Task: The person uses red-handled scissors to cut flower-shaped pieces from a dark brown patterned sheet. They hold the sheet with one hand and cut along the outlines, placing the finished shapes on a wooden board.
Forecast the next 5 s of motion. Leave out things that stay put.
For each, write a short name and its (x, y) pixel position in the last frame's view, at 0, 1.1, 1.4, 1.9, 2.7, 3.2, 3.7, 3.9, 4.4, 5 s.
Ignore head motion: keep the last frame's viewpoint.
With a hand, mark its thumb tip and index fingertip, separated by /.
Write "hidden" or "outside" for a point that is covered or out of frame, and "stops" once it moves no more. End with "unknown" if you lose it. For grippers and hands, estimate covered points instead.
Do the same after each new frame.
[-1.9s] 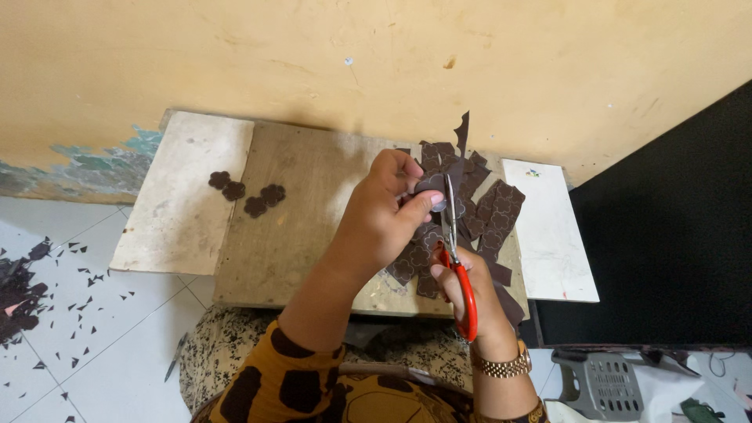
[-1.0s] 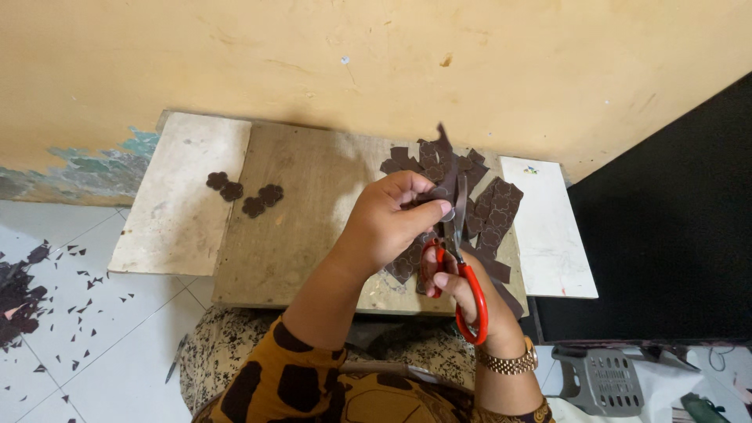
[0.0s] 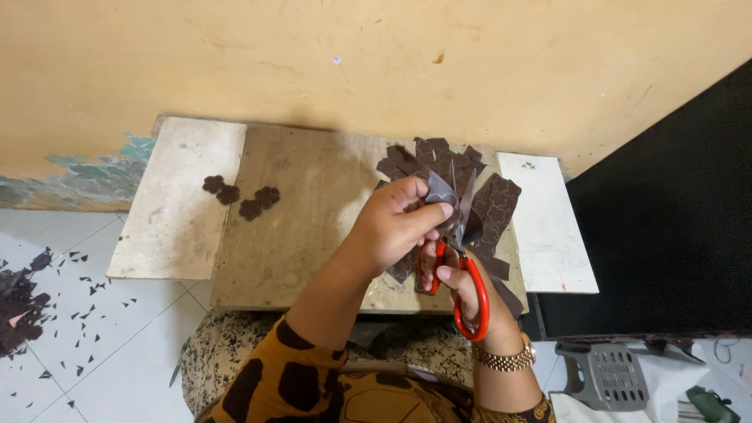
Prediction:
small brown flower piece: (442, 197) (440, 200) (440, 201) (438, 198) (436, 198) (435, 199) (436, 195) (431, 191) (422, 191) (433, 187)
left hand: (447, 208)/(442, 212) (445, 207)/(446, 206) (445, 207)/(445, 209) (444, 207)/(443, 211) (436, 204)/(438, 211) (437, 205)/(440, 213) (441, 201)/(443, 208) (437, 201)/(440, 205) (426, 203)/(427, 201) (439, 194)/(440, 200)

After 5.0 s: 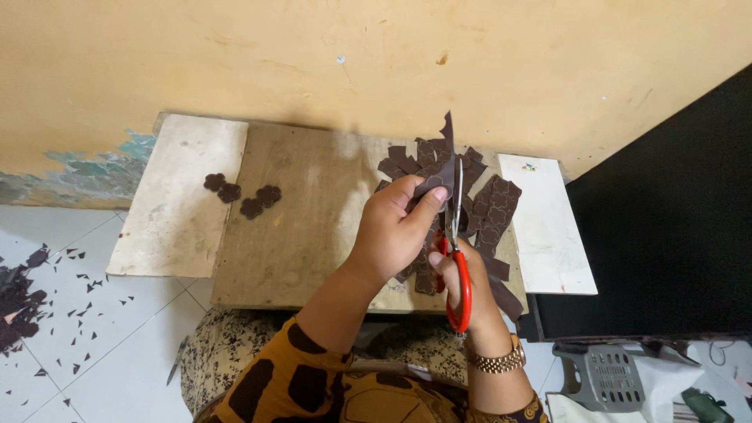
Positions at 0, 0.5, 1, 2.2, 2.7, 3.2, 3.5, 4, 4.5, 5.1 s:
small brown flower piece: (435, 187) (426, 189) (432, 182) (425, 184) (426, 186) (427, 191) (423, 193) (432, 200) (430, 199) (432, 205)
left hand: (440, 195)/(441, 201) (432, 194)/(432, 202) (438, 190)/(445, 188) (427, 194)/(431, 198) (431, 194)/(430, 201) (430, 200)/(426, 210) (426, 199)/(425, 211) (440, 205)/(437, 207) (437, 203)/(437, 201) (436, 208)/(436, 208)
right hand: (434, 255)/(432, 259) (432, 256)/(430, 263) (432, 252)/(428, 254) (428, 256)/(433, 269) (425, 262)/(422, 261) (429, 266)/(424, 263) stops

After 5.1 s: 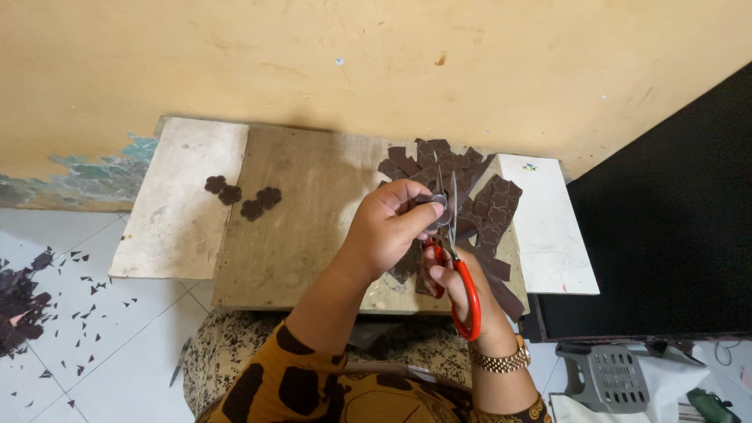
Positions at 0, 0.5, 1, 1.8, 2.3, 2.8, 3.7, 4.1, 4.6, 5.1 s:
red-handled scissors: (452, 251) (450, 248) (447, 249) (442, 251) (442, 250) (446, 249) (461, 246) (486, 249) (504, 238) (482, 229)
small brown flower piece: (432, 206) (432, 202) (420, 204) (411, 201) (416, 198) (358, 203) (261, 198) stops
bunch of brown offcut scraps: hidden hidden hidden hidden (385, 252) (385, 252) (406, 265) (406, 216) (408, 211) (389, 204)
left hand: (436, 208)/(436, 208) (437, 202)/(437, 203) (428, 200)/(430, 201) (423, 201)/(423, 204) (419, 209)/(414, 206) (353, 207)/(344, 191) (405, 274)/(401, 256) (391, 213)/(398, 229) (408, 210)/(411, 223) (390, 201)/(397, 208)
right hand: (433, 269)/(427, 267) (430, 261)/(426, 261) (428, 264)/(425, 264) (428, 266)/(430, 275) (428, 265)/(432, 279) (422, 256)/(426, 260) (436, 252)/(432, 263) (448, 244)/(445, 249) (458, 244)/(463, 236) (439, 253)/(451, 251)

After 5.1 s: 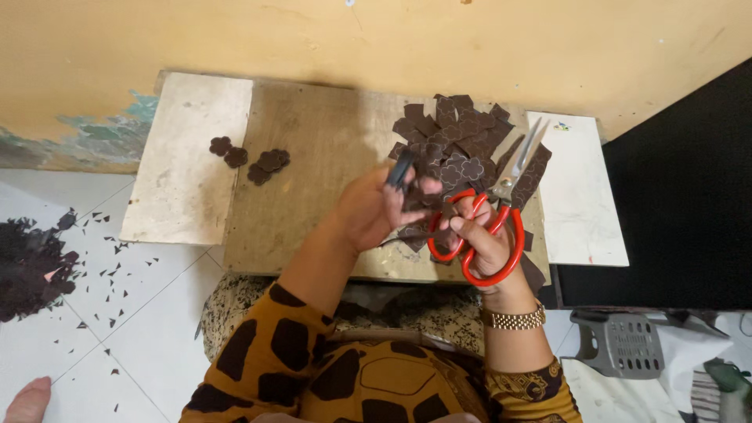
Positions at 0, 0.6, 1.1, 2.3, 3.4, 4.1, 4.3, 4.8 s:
red-handled scissors: (502, 197) (527, 197) (558, 220) (589, 103) (482, 166) (475, 198) stops
brown strip with three flower outlines: hidden hidden hidden (505, 106) (392, 112) (404, 114) (404, 119) (404, 126)
bunch of brown offcut scraps: (402, 172) (452, 208) (503, 230) hidden hidden hidden hidden hidden
left hand: (404, 166)/(411, 174) (439, 216)/(436, 180) (412, 219)/(412, 181) (474, 112)/(485, 121) (440, 122)/(446, 121) (457, 131)/(465, 130) (459, 134)/(467, 139) (457, 136)/(464, 143)
right hand: (454, 221)/(467, 220) (463, 215)/(487, 213) (507, 239)/(525, 240) (529, 120)/(531, 129) (438, 184)/(451, 178) (470, 219)/(438, 208) (465, 219)/(436, 209) (462, 211)/(433, 210)

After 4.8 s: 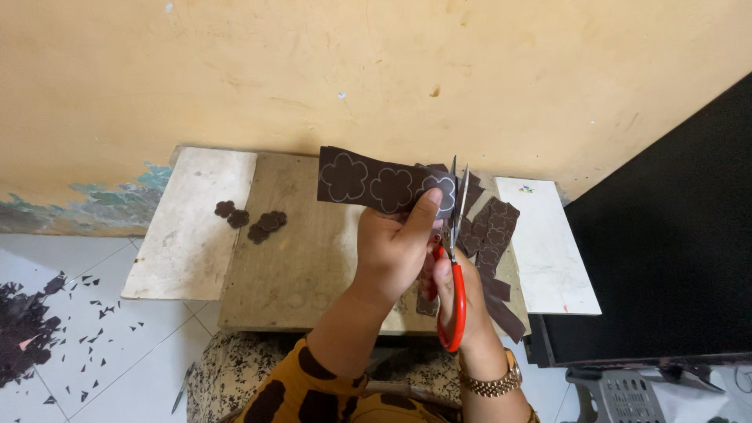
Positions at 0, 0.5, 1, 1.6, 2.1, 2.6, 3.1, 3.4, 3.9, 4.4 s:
brown strip with three flower outlines: (389, 187) (386, 183) (386, 179) (393, 167) (407, 167) (411, 162) (407, 167) (406, 168) (409, 175) (408, 180)
left hand: (435, 194)/(441, 200) (431, 197)/(441, 192) (428, 200)/(436, 196) (423, 196)/(429, 197) (435, 200)/(442, 198) (438, 197)/(440, 201) (436, 201)/(437, 202) (435, 201)/(436, 198) (443, 212)/(442, 202) (445, 210)/(448, 205)
right hand: (444, 260)/(419, 262) (447, 265)/(429, 276) (444, 270)/(434, 284) (438, 270)/(433, 288) (453, 274)/(429, 276) (453, 265)/(441, 282) (452, 271)/(435, 282) (451, 269)/(441, 286) (457, 274)/(432, 284) (459, 268)/(434, 277)

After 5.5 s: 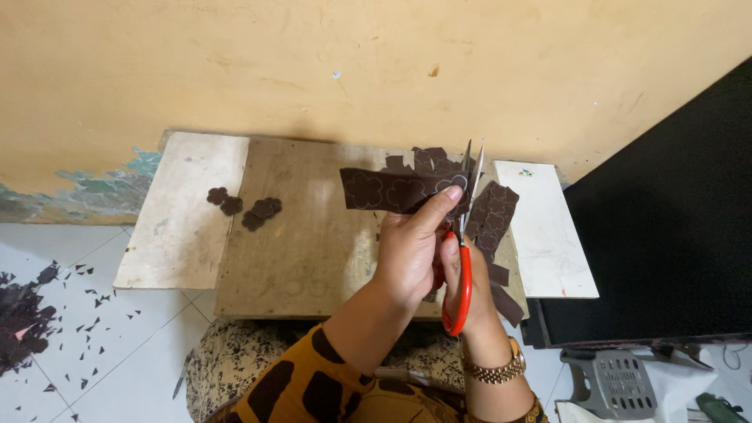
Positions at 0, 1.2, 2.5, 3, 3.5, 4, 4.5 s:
red-handled scissors: (461, 235) (456, 241) (433, 239) (438, 232) (437, 236) (435, 240) (438, 242)
brown strip with three flower outlines: (403, 192) (391, 182) (391, 140) (398, 136) (397, 136) (399, 137) (416, 138)
left hand: (452, 191)/(447, 186) (435, 189)/(433, 186) (417, 179)/(421, 164) (426, 179)/(430, 169) (420, 179)/(426, 159) (417, 182)/(423, 158) (419, 190)/(428, 152)
right hand: (451, 242)/(427, 243) (448, 245)/(435, 268) (424, 243)/(417, 265) (431, 234)/(412, 254) (430, 238)/(418, 262) (426, 244)/(417, 268) (431, 250)/(419, 266)

